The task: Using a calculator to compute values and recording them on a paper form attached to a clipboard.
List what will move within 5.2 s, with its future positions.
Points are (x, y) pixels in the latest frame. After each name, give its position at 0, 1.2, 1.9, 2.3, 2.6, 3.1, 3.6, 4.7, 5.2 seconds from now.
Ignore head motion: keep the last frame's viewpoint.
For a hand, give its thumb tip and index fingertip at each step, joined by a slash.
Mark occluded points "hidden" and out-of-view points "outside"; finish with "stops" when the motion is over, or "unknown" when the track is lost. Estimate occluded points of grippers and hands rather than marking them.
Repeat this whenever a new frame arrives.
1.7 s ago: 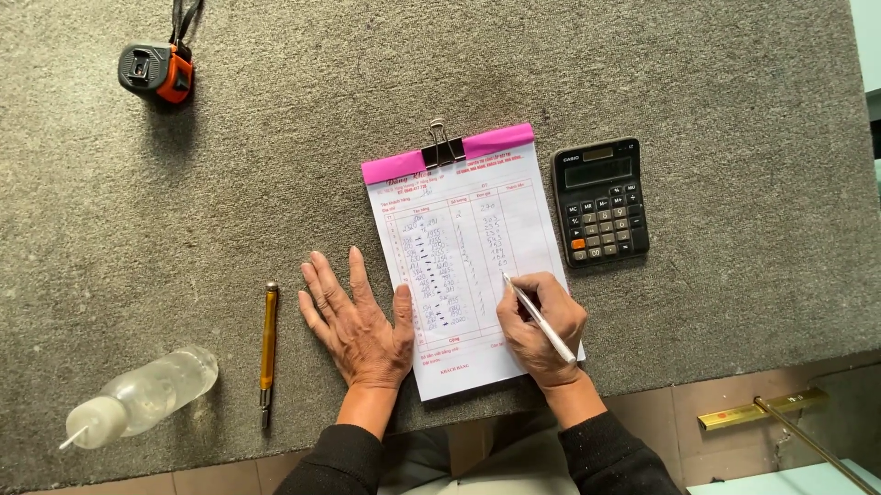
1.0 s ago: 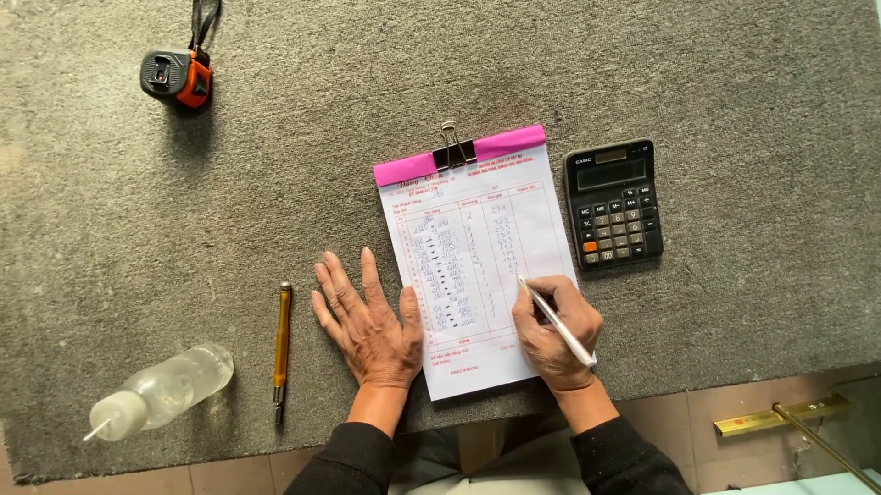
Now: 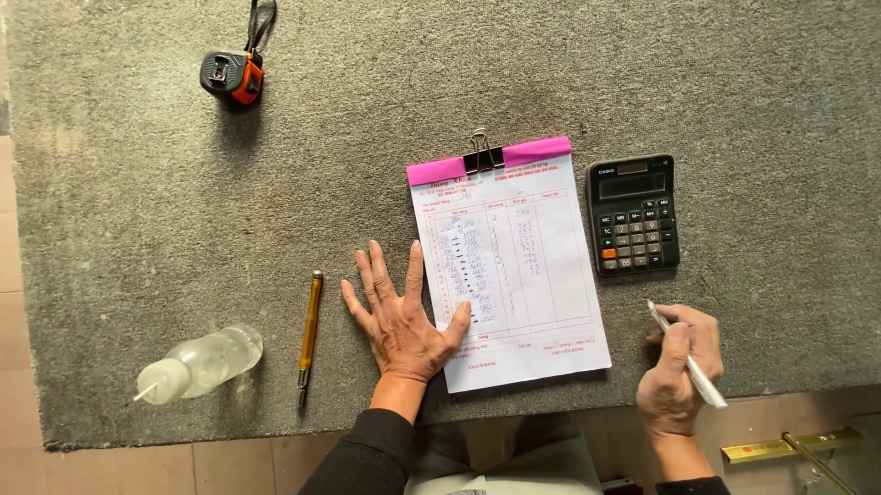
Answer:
white pen: (687, 357) (610, 313) (626, 319) (641, 285) (632, 310) (630, 301) (631, 301) (657, 283) (656, 287)
right hand: (683, 328)/(657, 315) (596, 298)/(605, 253) (611, 305)/(624, 257) (631, 267)/(642, 233) (621, 288)/(627, 254) (616, 284)/(624, 242) (620, 286)/(632, 247) (640, 272)/(655, 228) (639, 270)/(650, 233)

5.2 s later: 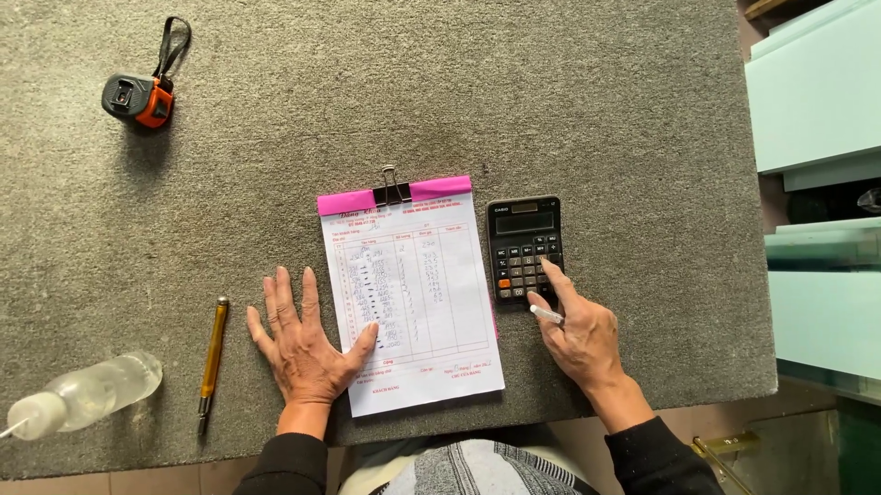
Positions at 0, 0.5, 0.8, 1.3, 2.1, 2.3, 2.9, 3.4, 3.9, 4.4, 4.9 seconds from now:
white pen: (548, 315) (556, 322) (573, 315) (566, 317) (550, 308) (553, 321) (559, 334) (547, 385) (499, 377) (481, 357) (461, 356)
left hand: (373, 326)/(307, 269) (377, 329)/(309, 271) (377, 327)/(312, 269) (379, 329)/(325, 271) (378, 330)/(310, 269) stops
right hand: (534, 299)/(545, 265) (544, 308)/(554, 273) (563, 304)/(580, 271) (556, 305)/(575, 273) (540, 299)/(556, 259) (536, 307)/(548, 272) (547, 319)/(561, 285) (544, 358)/(514, 342) (466, 347)/(467, 343) (449, 327)/(453, 322) (435, 324)/(440, 321)

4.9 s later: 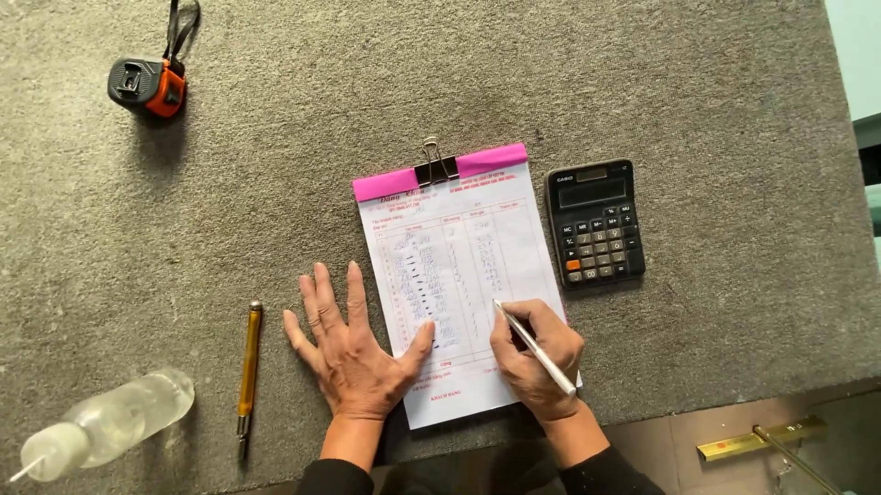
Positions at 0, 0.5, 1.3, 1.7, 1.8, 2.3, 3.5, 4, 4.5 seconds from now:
white pen: (535, 349) (534, 347) (539, 346) (540, 348) (540, 350) (543, 348) (632, 382) (582, 322) (593, 314)
left hand: (430, 326)/(351, 265) (433, 326)/(353, 264) (434, 327)/(354, 265) (434, 327)/(354, 265) (434, 328)/(355, 265) (435, 329)/(356, 265) (474, 408)/(405, 329) (479, 411)/(424, 334) (475, 410)/(422, 337)
right hand: (500, 315)/(505, 311) (501, 314)/(506, 311) (504, 310)/(510, 309) (508, 314)/(513, 312) (509, 316)/(513, 313) (513, 312)/(517, 311) (628, 372)/(618, 333) (569, 319)/(576, 262) (582, 311)/(597, 257)

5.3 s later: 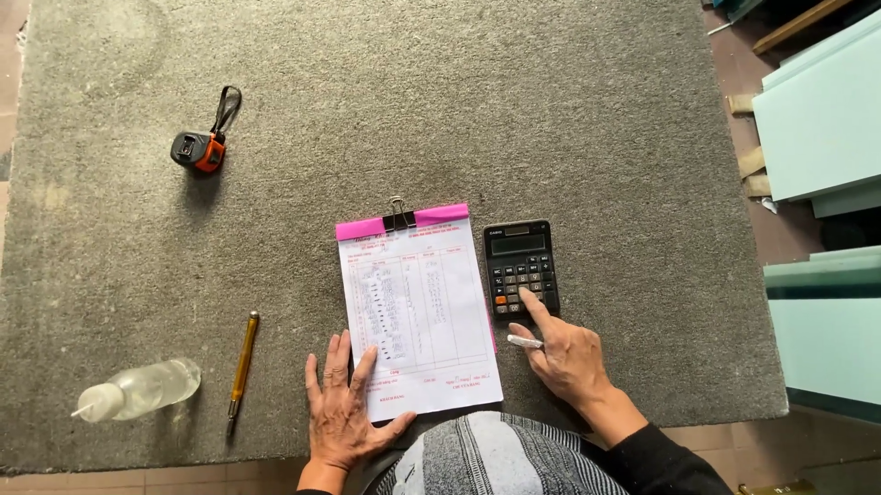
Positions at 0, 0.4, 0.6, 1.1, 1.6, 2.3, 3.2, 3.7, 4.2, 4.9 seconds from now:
white pen: (526, 342) (546, 331) (566, 328) (545, 325) (516, 341) (530, 340) (550, 328) (534, 352) (560, 348) (501, 425)
left hand: (413, 414)/(372, 348) (417, 415)/(377, 349) (419, 415)/(384, 349) (429, 418)/(389, 347) (430, 417)/(389, 347) (430, 416)/(388, 347) (428, 417)/(391, 346) (429, 417)/(379, 342) (424, 416)/(377, 340) (359, 331)/(327, 285)
right hand: (515, 331)/(524, 289) (533, 325)/(548, 283) (561, 320)/(564, 285) (535, 317)/(551, 275) (503, 331)/(512, 288) (518, 330)/(528, 289) (537, 316)/(554, 279) (521, 338)/(527, 299) (552, 330)/(553, 302) (471, 392)/(472, 389)

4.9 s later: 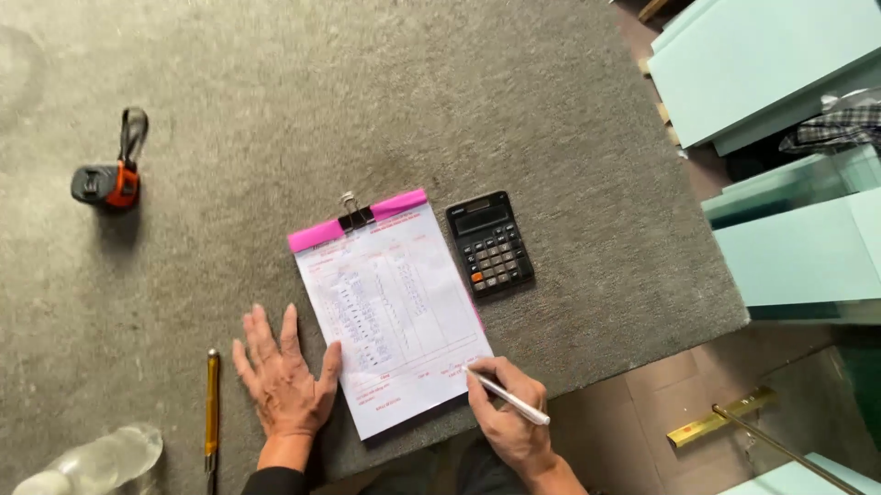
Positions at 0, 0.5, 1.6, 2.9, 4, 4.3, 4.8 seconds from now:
white pen: (508, 396) (466, 357) (465, 354) (481, 349) (514, 299) (500, 292) (528, 289)
left hand: (339, 341)/(293, 301) (352, 345)/(295, 303) (362, 353)/(302, 300) (348, 346)/(301, 301) (355, 351)/(299, 301) stops
right hand: (471, 372)/(472, 368) (434, 332)/(435, 332) (437, 329)/(437, 330) (448, 325)/(445, 332) (501, 291)/(517, 254) (489, 286)/(501, 246) (514, 275)/(529, 251)

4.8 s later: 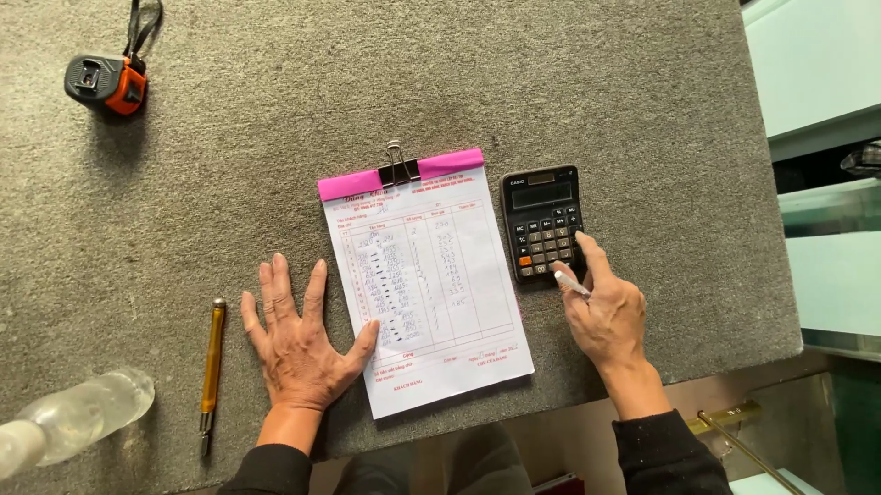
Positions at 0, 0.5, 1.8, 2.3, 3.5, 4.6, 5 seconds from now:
white pen: (573, 285) (575, 275) (554, 281) (571, 274) (532, 346) (501, 352) (497, 358)
right hand: (560, 267)/(579, 243) (562, 267)/(581, 233) (539, 271)/(557, 233) (562, 267)/(583, 231) (491, 319)/(492, 312) (467, 318)/(472, 318) (461, 323)/(468, 323)

